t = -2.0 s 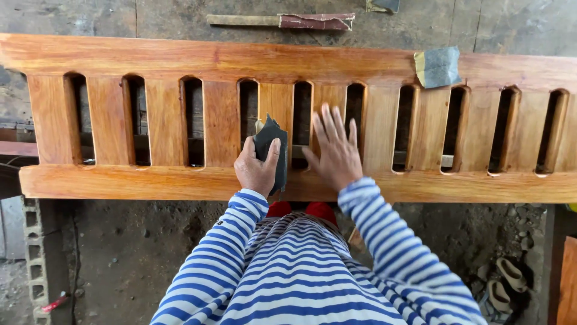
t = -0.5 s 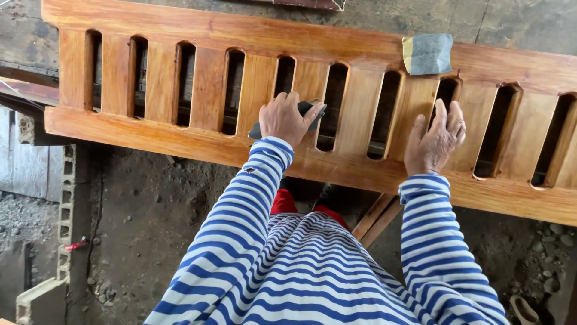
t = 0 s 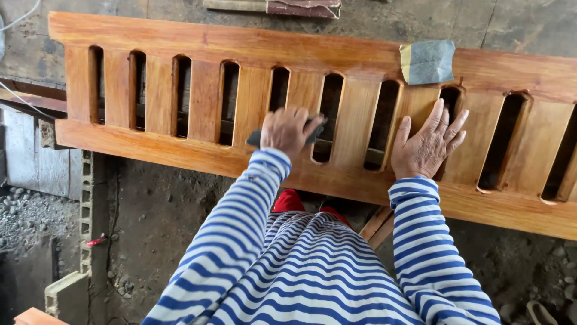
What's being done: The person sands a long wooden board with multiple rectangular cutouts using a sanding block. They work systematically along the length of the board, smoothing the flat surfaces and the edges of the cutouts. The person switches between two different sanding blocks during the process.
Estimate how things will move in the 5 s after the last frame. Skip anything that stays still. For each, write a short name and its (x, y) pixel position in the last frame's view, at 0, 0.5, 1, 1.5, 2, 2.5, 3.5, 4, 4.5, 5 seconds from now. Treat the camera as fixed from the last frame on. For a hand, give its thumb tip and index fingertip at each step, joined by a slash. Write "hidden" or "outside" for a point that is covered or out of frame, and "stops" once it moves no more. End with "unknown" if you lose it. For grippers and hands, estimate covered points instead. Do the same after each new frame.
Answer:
dark folded sandpaper block: (288, 133) (295, 92) (297, 102) (291, 137) (296, 112) (301, 101) (297, 82) (299, 100) (295, 126) (288, 140)
left hand: (320, 121)/(302, 121) (306, 80)/(286, 87) (310, 115)/(293, 82) (307, 146)/(295, 125) (311, 123)/(299, 103) (317, 112)/(304, 92) (313, 92)/(301, 72) (313, 110)/(306, 88) (308, 141)/(300, 118) (299, 152)/(292, 131)

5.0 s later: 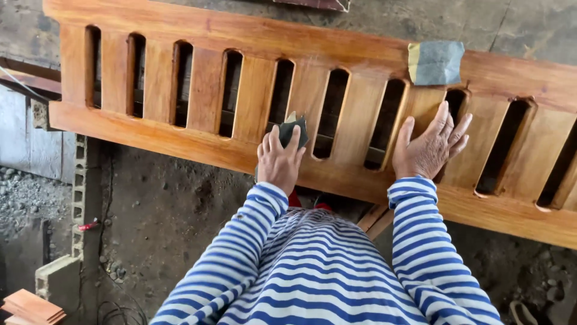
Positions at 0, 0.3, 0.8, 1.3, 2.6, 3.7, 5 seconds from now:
dark folded sandpaper block: (291, 135) (298, 71) (300, 84) (293, 127) (303, 86) (289, 142) (310, 137)
left hand: (302, 148)/(296, 126) (312, 83)/(303, 61) (311, 99)/(305, 76) (306, 141)/(300, 120) (314, 102)/(309, 80) (298, 157)/(294, 137) (313, 153)/(319, 138)

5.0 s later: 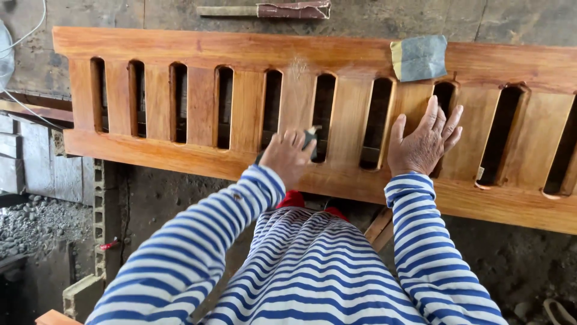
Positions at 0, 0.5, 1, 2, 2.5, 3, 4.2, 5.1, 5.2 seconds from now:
dark folded sandpaper block: (305, 142) (299, 151) (307, 130) (313, 89) (308, 105) (295, 138) (278, 152) (288, 85) (285, 111)
left hand: (309, 157)/(313, 142) (301, 169)/(306, 151) (308, 143)/(312, 129) (317, 107)/(319, 82) (314, 121)/(319, 100) (302, 155)/(303, 131) (290, 165)/(284, 144) (303, 98)/(291, 77) (299, 124)/(290, 101)

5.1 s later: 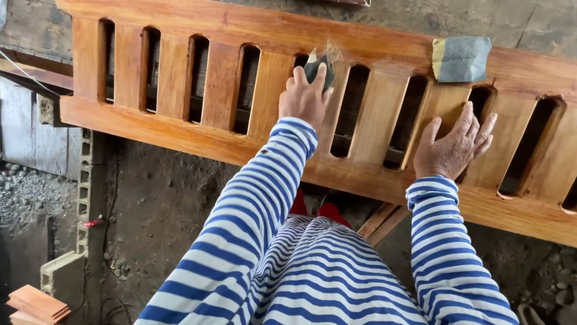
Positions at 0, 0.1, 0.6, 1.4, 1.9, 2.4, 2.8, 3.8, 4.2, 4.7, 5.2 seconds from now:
dark folded sandpaper block: (317, 73) (312, 101) (326, 84) (305, 130) (309, 102) (314, 75) (307, 134) (305, 98) (261, 140) (268, 99) (270, 79)
left hand: (331, 89)/(322, 65) (324, 116)/(319, 91) (337, 99)/(332, 75) (314, 145)/(312, 122) (321, 115)/(314, 92) (327, 90)/(318, 68) (319, 148)/(313, 125) (320, 110)/(310, 89) (273, 153)/(267, 131) (281, 112)/(276, 88) (281, 93)/(273, 71)

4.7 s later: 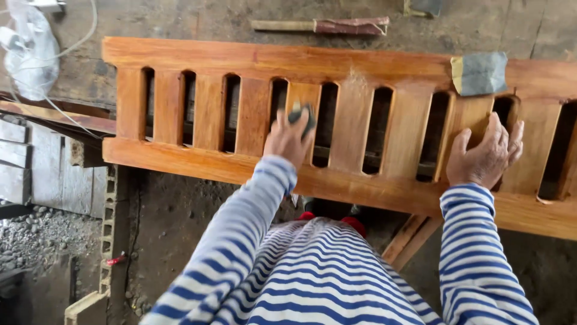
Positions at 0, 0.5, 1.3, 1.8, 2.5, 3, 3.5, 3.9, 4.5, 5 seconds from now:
dark folded sandpaper block: (300, 121) (300, 103) (297, 125) (302, 91) (300, 107) (307, 85) (296, 127) (289, 129) (292, 94) (308, 103)
left hand: (312, 132)/(307, 111) (311, 114)/(302, 96) (308, 135)/(302, 114) (315, 101)/(304, 83) (313, 117)/(303, 98) (319, 94)/(307, 79) (308, 135)/(299, 116) (301, 136)/(293, 116) (305, 104)/(294, 87) (322, 113)/(311, 94)

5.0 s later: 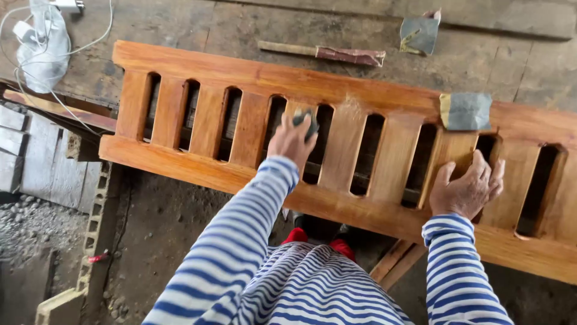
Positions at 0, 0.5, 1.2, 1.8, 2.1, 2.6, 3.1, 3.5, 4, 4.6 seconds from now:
dark folded sandpaper block: (304, 125) (291, 173) (302, 147) (295, 157) (306, 107) (296, 149) (285, 168) (293, 118) (293, 124) (292, 135)
left hand: (316, 136)/(308, 116) (304, 183)/(295, 165) (313, 155)/(305, 136) (307, 166)/(298, 148) (318, 117)/(307, 101) (307, 157)/(300, 140) (296, 176)/(287, 159) (304, 126)/(295, 111) (305, 132)/(298, 116) (304, 143)/(297, 127)

